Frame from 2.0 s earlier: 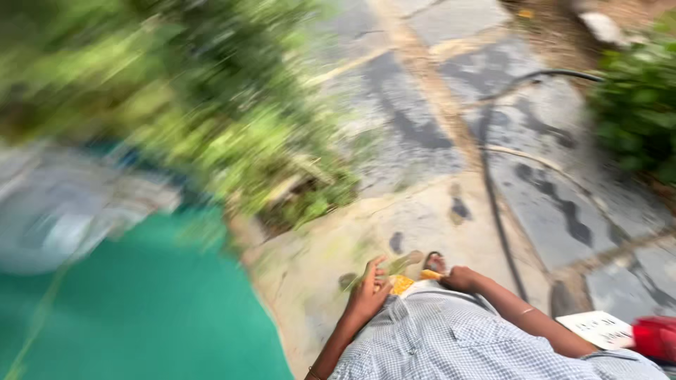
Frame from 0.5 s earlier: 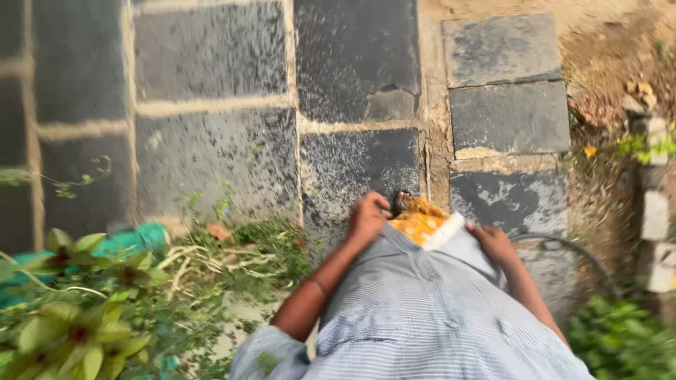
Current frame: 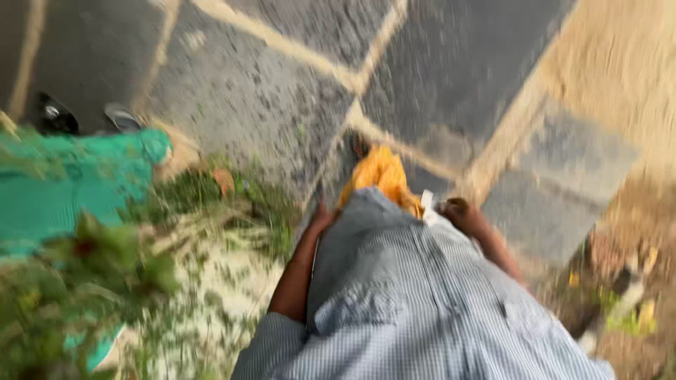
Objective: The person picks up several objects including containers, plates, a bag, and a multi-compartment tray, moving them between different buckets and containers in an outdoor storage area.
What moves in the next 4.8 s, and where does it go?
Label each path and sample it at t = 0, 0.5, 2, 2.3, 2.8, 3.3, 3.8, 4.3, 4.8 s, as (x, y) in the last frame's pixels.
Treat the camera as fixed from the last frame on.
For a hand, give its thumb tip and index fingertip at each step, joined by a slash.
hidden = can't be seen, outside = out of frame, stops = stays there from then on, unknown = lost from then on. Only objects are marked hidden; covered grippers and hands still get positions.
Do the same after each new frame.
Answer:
left hand: (348, 203)/(325, 182) (289, 48)/(284, 43) outside outside outside outside outside outside outside
right hand: (440, 212)/(449, 206) (417, 29)/(422, 25) outside outside outside outside outside outside outside

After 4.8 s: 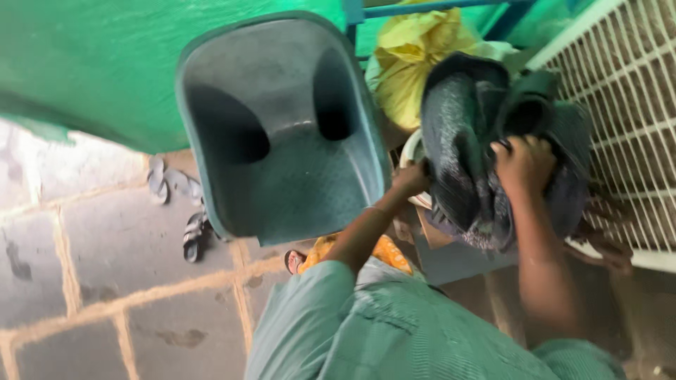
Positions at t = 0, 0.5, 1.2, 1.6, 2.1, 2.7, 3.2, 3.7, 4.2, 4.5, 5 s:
dark grey woven mat: (496, 164) (496, 164) (496, 164) (501, 167) (490, 156) (571, 191) (561, 151) (555, 144) (574, 141) (645, 151) (630, 141)
black sandal: (433, 174) (394, 213) (177, 226) (188, 267) stops
black sandal: (526, 109) (500, 176) (193, 226) (202, 243) stops
pink flip-flop: hidden hidden hidden hidden hidden hidden hidden hidden hidden outside (589, 111)
left hand: (429, 179)/(424, 164) (359, 215)/(350, 205) (183, 254)/(148, 249) (289, 231)/(269, 206) (379, 224)/(366, 197) (467, 185)/(441, 134) (482, 214)/(482, 186) (388, 210)/(384, 202) (372, 215)/(368, 209) (373, 205)/(371, 200) (394, 196)/(392, 190)
right hand: (496, 144)/(508, 142) (493, 172)/(498, 167) (194, 282)/(193, 256) (440, 185)/(479, 170) (511, 161)/(593, 144) (630, 164)/outside (510, 168)/(553, 147) (517, 153)/(555, 139) (497, 153)/(522, 129) outside (563, 149)/(613, 124)

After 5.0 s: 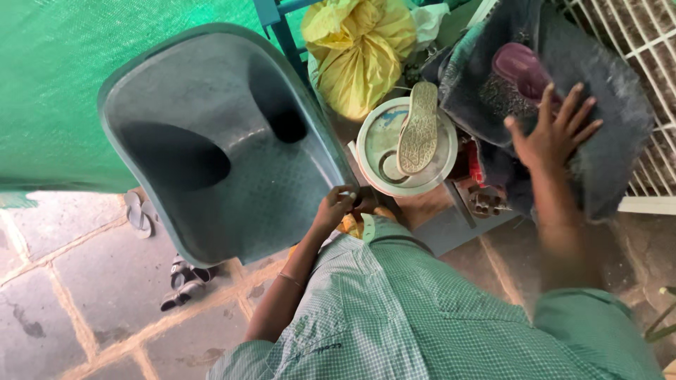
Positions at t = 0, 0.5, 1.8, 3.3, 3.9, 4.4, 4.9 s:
dark grey woven mat: (549, 116) (518, 124) stops
pink flip-flop: (418, 129) (418, 129) (395, 139) (164, 258) stops
pink flip-flop: (525, 74) (524, 77) (490, 162) (210, 301) stops
white round bucket lid: (407, 148) (407, 148) (407, 148) (409, 144) (408, 140) (297, 169) (294, 191)
left hand: (352, 196)/(351, 189) (336, 218)/(334, 210) (392, 170)/(384, 159) (338, 225)/(330, 212) (356, 201)/(351, 195) (293, 204)/(289, 196) (287, 221)/(288, 217)
right hand: (507, 118)/(552, 83) (507, 119)/(517, 104) (485, 156)/(498, 135) (416, 179)/(435, 163) (391, 183)/(393, 171) (349, 199)/(349, 172) (434, 153)/(426, 155)

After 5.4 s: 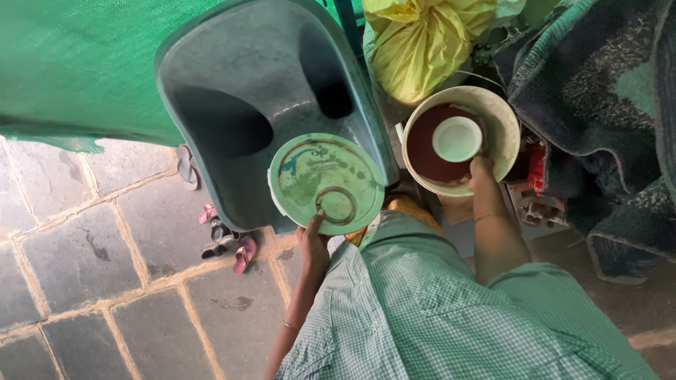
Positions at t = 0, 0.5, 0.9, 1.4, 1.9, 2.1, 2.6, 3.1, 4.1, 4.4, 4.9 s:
white round bucket lid: (326, 184) (329, 186) (316, 195) (301, 189) (286, 193) (293, 186) stops
maroon round plate: (444, 142) (445, 145) (449, 149) (428, 142) (320, 177) (323, 183) (312, 198) (302, 196) stops
white plastic cup: (457, 139) (450, 140) (449, 131) (454, 135) (333, 166) (333, 173) (292, 191) (292, 196) (355, 186) (358, 182) (364, 178)
left hand: (318, 213)/(320, 208) (320, 211)/(325, 206) (306, 210)/(309, 207) (290, 199)/(292, 198) (276, 211)/(266, 217) (283, 224)/(283, 223) (310, 212)/(281, 174) (310, 216)/(287, 179) (367, 207)/(336, 174) (371, 204)/(339, 170) (378, 196)/(347, 164)
right hand: (479, 148)/(479, 153) (471, 154)/(473, 145) (473, 157)/(485, 131) (464, 178)/(485, 150) (355, 198)/(365, 177) (354, 201)/(366, 184) (337, 208)/(347, 188) (339, 195)/(342, 189) (443, 132)/(467, 115) (447, 128)/(456, 129) (472, 155)/(474, 157)

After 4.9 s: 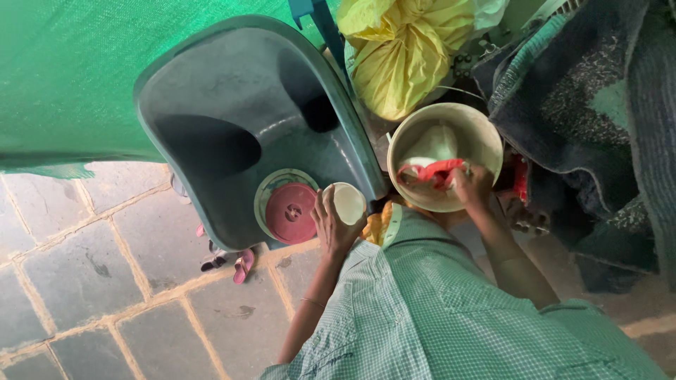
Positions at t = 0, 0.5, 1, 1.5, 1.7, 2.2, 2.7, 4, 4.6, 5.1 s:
white plastic cup: (345, 204) (333, 216) (308, 224) (281, 240) (258, 245) (197, 283) (190, 298) (289, 222) (451, 152) (449, 137)
white and red bag: (433, 164) (434, 167) (447, 169) (461, 172) (436, 185) (274, 234) (245, 240) (248, 231) (280, 214) (285, 211)
left hand: (363, 216)/(331, 187) (352, 222)/(317, 199) (331, 228)/(291, 212) (306, 242)/(266, 226) (284, 246)/(242, 234) (226, 273)/(180, 275) (222, 290)/(175, 290) (311, 239)/(273, 206) (309, 232)/(271, 220) (311, 243)/(283, 226)
right hand: (455, 168)/(457, 170) (463, 151)/(460, 164) (505, 157)/(518, 164) (531, 162)/(555, 153) (517, 183)/(549, 169) (333, 234)/(336, 207) (279, 228)/(280, 227) (305, 211)/(305, 207) (458, 148)/(461, 148) (433, 143)/(465, 127)

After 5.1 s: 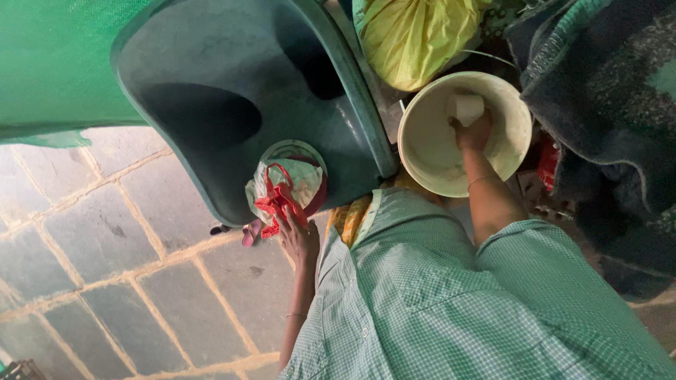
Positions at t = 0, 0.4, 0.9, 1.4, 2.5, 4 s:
white plastic cup: (466, 109) (449, 107) (441, 135) (435, 155) (424, 142) (342, 176)
white and red bag: (285, 191) (283, 191) (283, 189) (282, 192) (261, 200) (232, 231)
left hand: (312, 223)/(283, 207) (313, 223)/(285, 207) (316, 222)/(288, 207) (317, 220)/(289, 206) (265, 222)/(260, 214) (241, 254)/(245, 254)
right hand: (448, 116)/(485, 97) (449, 125)/(448, 101) (440, 158)/(455, 124) (447, 159)/(437, 134) (449, 151)/(443, 142) (254, 218)/(279, 211)

